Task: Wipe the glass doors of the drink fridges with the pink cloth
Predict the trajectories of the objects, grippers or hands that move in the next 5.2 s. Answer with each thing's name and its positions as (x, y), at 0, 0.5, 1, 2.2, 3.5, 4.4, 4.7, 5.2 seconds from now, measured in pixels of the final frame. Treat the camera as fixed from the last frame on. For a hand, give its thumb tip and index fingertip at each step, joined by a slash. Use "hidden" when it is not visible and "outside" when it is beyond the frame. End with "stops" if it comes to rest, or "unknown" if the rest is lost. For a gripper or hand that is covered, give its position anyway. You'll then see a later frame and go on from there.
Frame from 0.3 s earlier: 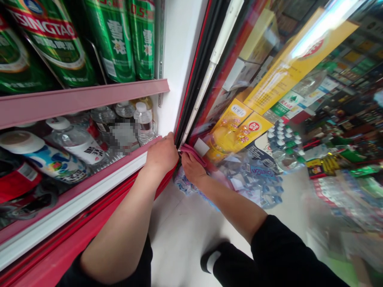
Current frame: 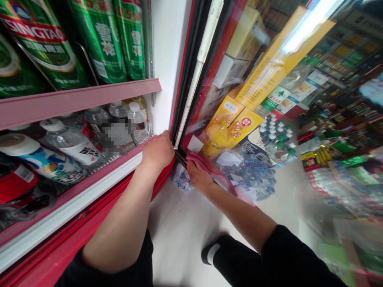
pink cloth: (199, 163) (225, 185) (246, 209) (304, 284) outside outside (296, 63) (360, 87)
left hand: (169, 143)/(168, 138) (182, 151)/(180, 149) (202, 176)/(199, 174) (235, 247)/(227, 225) outside (372, 169)/outside (332, 136)/(365, 33) (352, 134)/(357, 48)
right hand: (190, 175)/(185, 165) (214, 199)/(207, 186) (236, 219)/(226, 203) outside/(299, 257) outside (360, 129)/outside (264, 96)/(264, 59) (303, 118)/(343, 68)

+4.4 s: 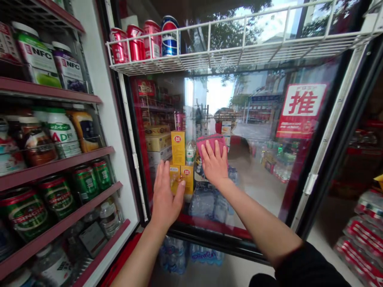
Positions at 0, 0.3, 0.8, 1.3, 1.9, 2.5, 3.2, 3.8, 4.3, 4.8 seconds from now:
pink cloth: (211, 147) (174, 152) (192, 152) (252, 156) (272, 145) (232, 139) (272, 141) (202, 132) (163, 133) (150, 151)
left hand: (182, 182)/(168, 161) (178, 176)/(163, 158) (184, 172)/(170, 156) (205, 171)/(192, 152) (203, 170)/(191, 151) (207, 168)/(195, 149) (191, 163)/(180, 145) (172, 160)/(166, 145) (157, 162)/(150, 148) (148, 167)/(140, 156)
right hand: (204, 161)/(201, 145) (171, 166)/(162, 156) (187, 167)/(181, 152) (238, 169)/(243, 154) (250, 153)/(267, 139) (223, 156)/(224, 138) (250, 151)/(266, 135) (192, 146)/(193, 129) (156, 148)/(152, 133) (149, 166)/(141, 154)

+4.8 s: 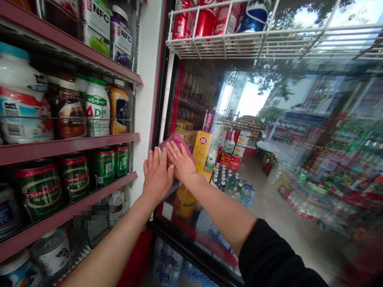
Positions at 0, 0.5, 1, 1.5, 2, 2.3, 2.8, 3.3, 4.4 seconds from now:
pink cloth: (175, 147) (225, 173) (307, 197) (365, 234) (282, 206) (245, 188) (191, 166) (174, 176) (285, 225)
left hand: (171, 165)/(165, 150) (202, 183)/(195, 165) (245, 206)/(238, 181) (263, 214)/(259, 187) (230, 208)/(224, 184) (208, 203)/(202, 182) (177, 198)/(171, 178) (176, 198)/(168, 179) (248, 225)/(243, 197)
right hand: (170, 163)/(165, 148) (215, 189)/(215, 172) (278, 205)/(293, 190) (319, 230)/(358, 225) (256, 210)/(272, 199) (227, 197)/(234, 183) (181, 179)/(180, 162) (169, 192)/(160, 181) (268, 237)/(273, 221)

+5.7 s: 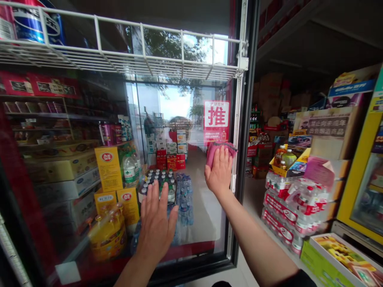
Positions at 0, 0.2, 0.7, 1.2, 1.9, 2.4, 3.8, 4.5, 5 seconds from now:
pink cloth: (220, 152) (221, 158) (163, 156) (199, 155) (164, 151) (106, 150) (162, 176) (57, 218) (113, 206)
left hand: (173, 206)/(167, 184) (168, 207)/(161, 186) (145, 210)/(134, 189) (138, 203)/(126, 182) (90, 211)/(73, 192) (65, 221)/(42, 201) (83, 236)/(67, 217) (58, 258)/(36, 241) (102, 240)/(89, 221)
right hand: (207, 165)/(216, 149) (208, 171)/(218, 156) (151, 174)/(152, 155) (192, 172)/(191, 156) (151, 168)/(155, 148) (96, 170)/(88, 148) (152, 195)/(153, 177) (48, 244)/(31, 232) (112, 230)/(94, 218)

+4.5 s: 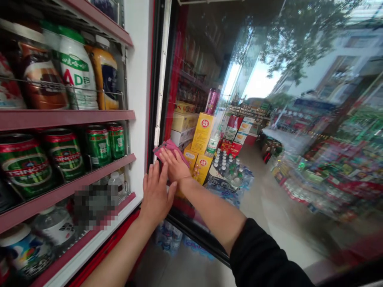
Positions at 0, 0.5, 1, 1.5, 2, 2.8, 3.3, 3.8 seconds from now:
pink cloth: (171, 153) (205, 167) (265, 188) (363, 211) outside (223, 200) outside outside
left hand: (174, 182)/(167, 164) (201, 192)/(195, 170) (252, 212)/(249, 185) (295, 222)/(300, 195) (268, 204)/(268, 178) (209, 206)/(210, 201) outside outside
right hand: (165, 167)/(160, 154) (200, 184)/(193, 168) (252, 205)/(253, 187) (319, 213)/(346, 199) (327, 189)/(378, 180) (243, 196)/(233, 185) outside outside

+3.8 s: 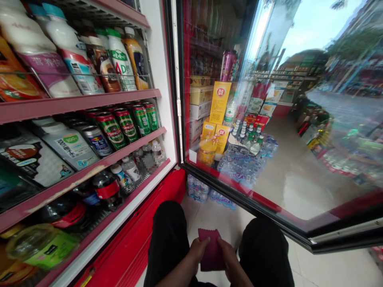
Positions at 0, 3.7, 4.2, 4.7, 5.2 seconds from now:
pink cloth: (211, 250) (200, 80) (215, 74) (190, 69) (227, 79)
left hand: (212, 236)/(212, 242) (203, 85)/(200, 68) (221, 85)/(217, 60) (196, 69)/(182, 55) (236, 89)/(230, 66)

